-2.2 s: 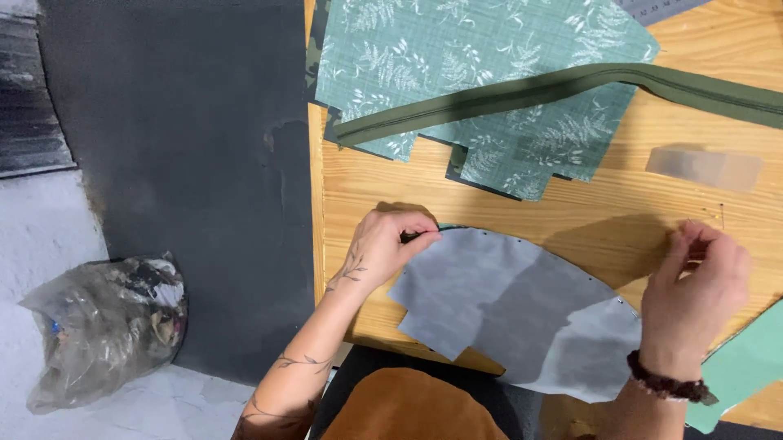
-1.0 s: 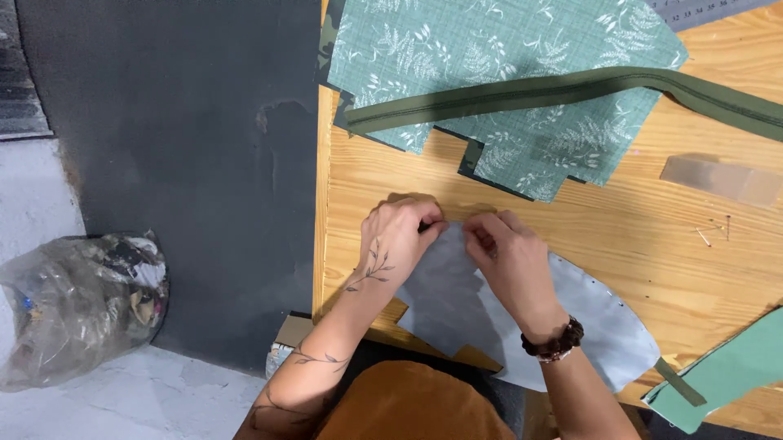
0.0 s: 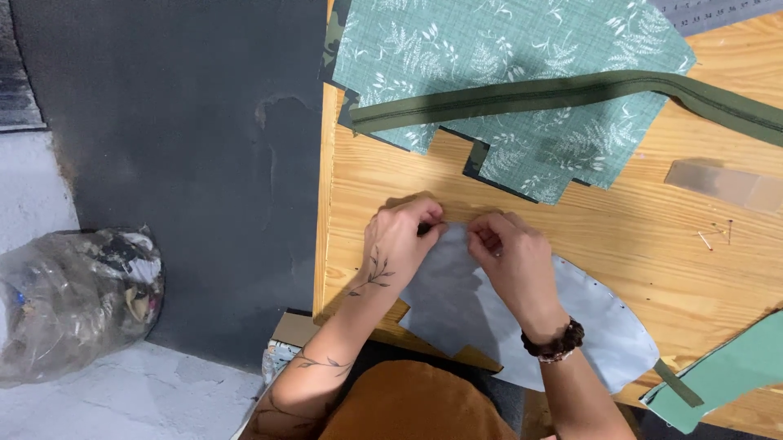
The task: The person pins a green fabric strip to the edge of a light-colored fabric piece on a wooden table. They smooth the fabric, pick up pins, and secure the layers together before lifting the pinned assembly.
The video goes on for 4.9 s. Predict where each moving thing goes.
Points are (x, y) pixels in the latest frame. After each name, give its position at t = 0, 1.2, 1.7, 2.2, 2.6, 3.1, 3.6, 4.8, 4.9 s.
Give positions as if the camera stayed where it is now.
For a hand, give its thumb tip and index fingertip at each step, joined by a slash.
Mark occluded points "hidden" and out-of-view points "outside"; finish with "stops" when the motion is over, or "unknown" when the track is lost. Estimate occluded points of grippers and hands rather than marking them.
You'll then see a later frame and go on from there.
light gray fabric panel with pinned green strip: (526, 309) (523, 313) (527, 320) (532, 322) (532, 323) (531, 322) (531, 323) (534, 327) (532, 330)
left hand: (441, 227)/(441, 219) (441, 229)/(449, 222) (442, 232)/(449, 225) (441, 240)/(447, 237) (437, 245)/(446, 233) (437, 244)/(446, 226) (438, 250)/(449, 233) (438, 267)/(446, 241) (454, 266)/(449, 240)
right hand: (474, 237)/(473, 234) (465, 228)/(470, 232) (464, 232)/(467, 235) (461, 237)/(465, 239) (462, 237)/(467, 242) (464, 237)/(467, 242) (463, 241)/(467, 245) (469, 247)/(499, 234) (480, 246)/(504, 233)

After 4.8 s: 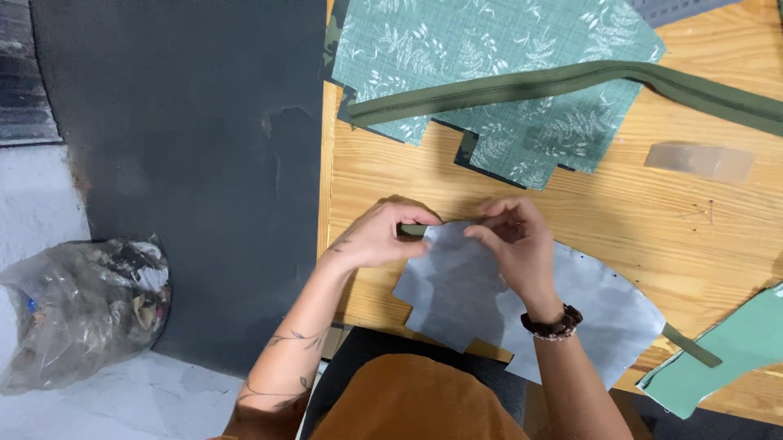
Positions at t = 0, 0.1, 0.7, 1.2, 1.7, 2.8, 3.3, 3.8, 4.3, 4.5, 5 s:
light gray fabric panel with pinned green strip: (524, 303) (522, 305) (460, 346) outside outside (480, 301) (481, 297) (483, 286) stops
left hand: (432, 249)/(440, 225) (447, 248)/(443, 225) outside unknown
right hand: (461, 229)/(489, 216) (471, 227)/(493, 214) (505, 439)/outside unknown

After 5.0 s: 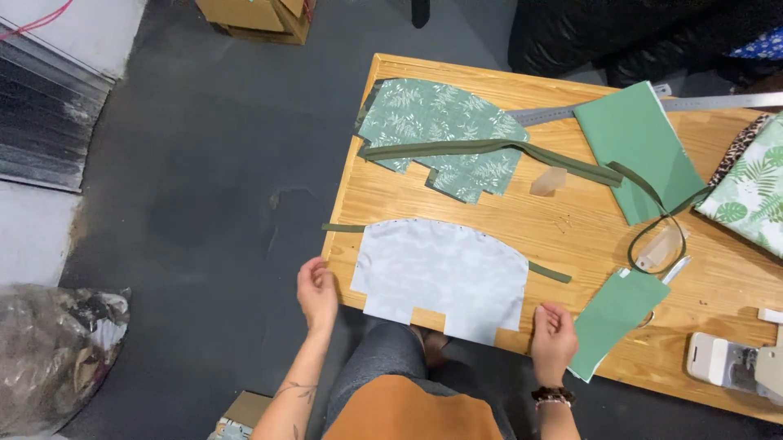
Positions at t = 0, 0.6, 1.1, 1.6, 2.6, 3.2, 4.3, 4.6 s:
left hand: (322, 275)/(323, 261) (507, 336)/(515, 297) (348, 282)/(345, 268) (431, 302)/(439, 294) (499, 298)/(523, 286) (365, 242)/(372, 235) (363, 244)/(373, 243) (368, 263)/(377, 254)
right hand: (541, 310)/(544, 307) (518, 300)/(527, 298) (530, 314)/(539, 308) (514, 299)/(522, 295) (519, 301)/(529, 297) (396, 280)/(398, 275) (360, 287)/(366, 278) (447, 293)/(446, 288)

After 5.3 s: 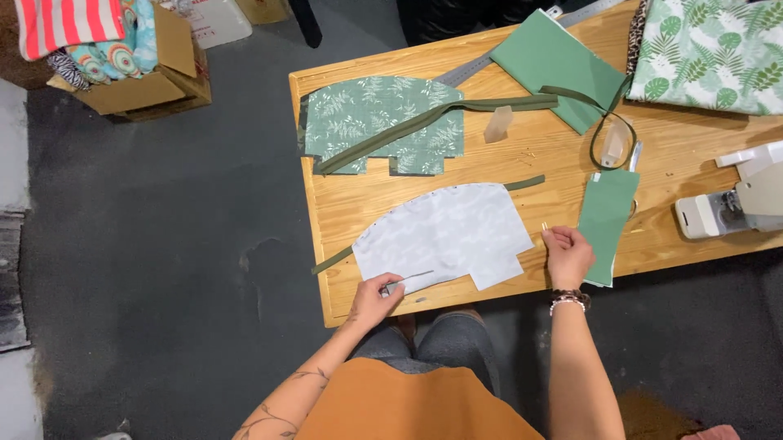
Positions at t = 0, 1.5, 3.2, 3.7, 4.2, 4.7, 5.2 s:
left hand: (403, 288)/(404, 281) (413, 298)/(421, 289) (392, 270)/(403, 255) (393, 270)/(404, 256) (399, 322)/(404, 299) (398, 322)/(401, 293) (398, 284)/(400, 284)
right hand: (544, 234)/(555, 231) (488, 288)/(486, 284) unknown

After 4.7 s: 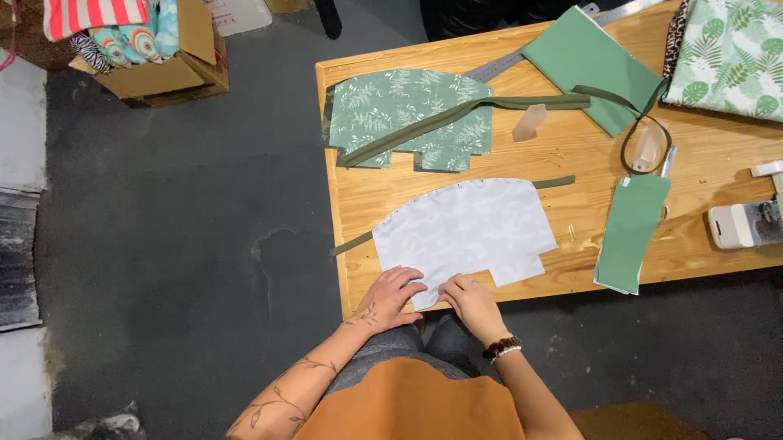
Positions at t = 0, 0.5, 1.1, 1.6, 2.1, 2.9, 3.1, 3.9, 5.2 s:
light gray fabric panel with pinned green strip: (465, 233) (463, 233) (463, 231) (462, 226) (460, 234) (460, 226) (462, 219) (454, 220) (470, 233)
left hand: (420, 318)/(425, 289) (422, 280)/(424, 280) (426, 284)/(421, 277) (424, 280)/(407, 272) (393, 232)/(394, 230) (368, 216)/(368, 215) (363, 219)/(367, 219) (410, 294)/(405, 282) (386, 244)/(388, 232)
right hand: (440, 297)/(444, 296) (442, 277)/(444, 284) (475, 272)/(475, 262) (493, 284)/(504, 260) (516, 243)/(506, 231) (514, 179)/(509, 173) (508, 170)/(512, 166) (507, 263)/(504, 256) (544, 247)/(552, 238)

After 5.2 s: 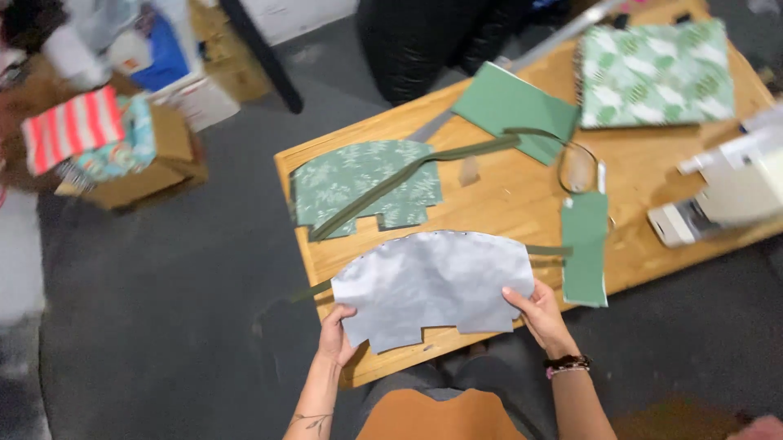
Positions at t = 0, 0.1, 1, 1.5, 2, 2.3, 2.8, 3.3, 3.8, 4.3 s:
light gray fabric panel with pinned green strip: (432, 285) (451, 294) outside outside outside outside outside outside outside outside
left hand: (361, 309)/(361, 297) (379, 294)/(382, 281) outside outside outside outside outside outside outside outside
right hand: (497, 287)/(503, 276) (511, 300)/(515, 290) outside outside outside outside outside outside outside outside

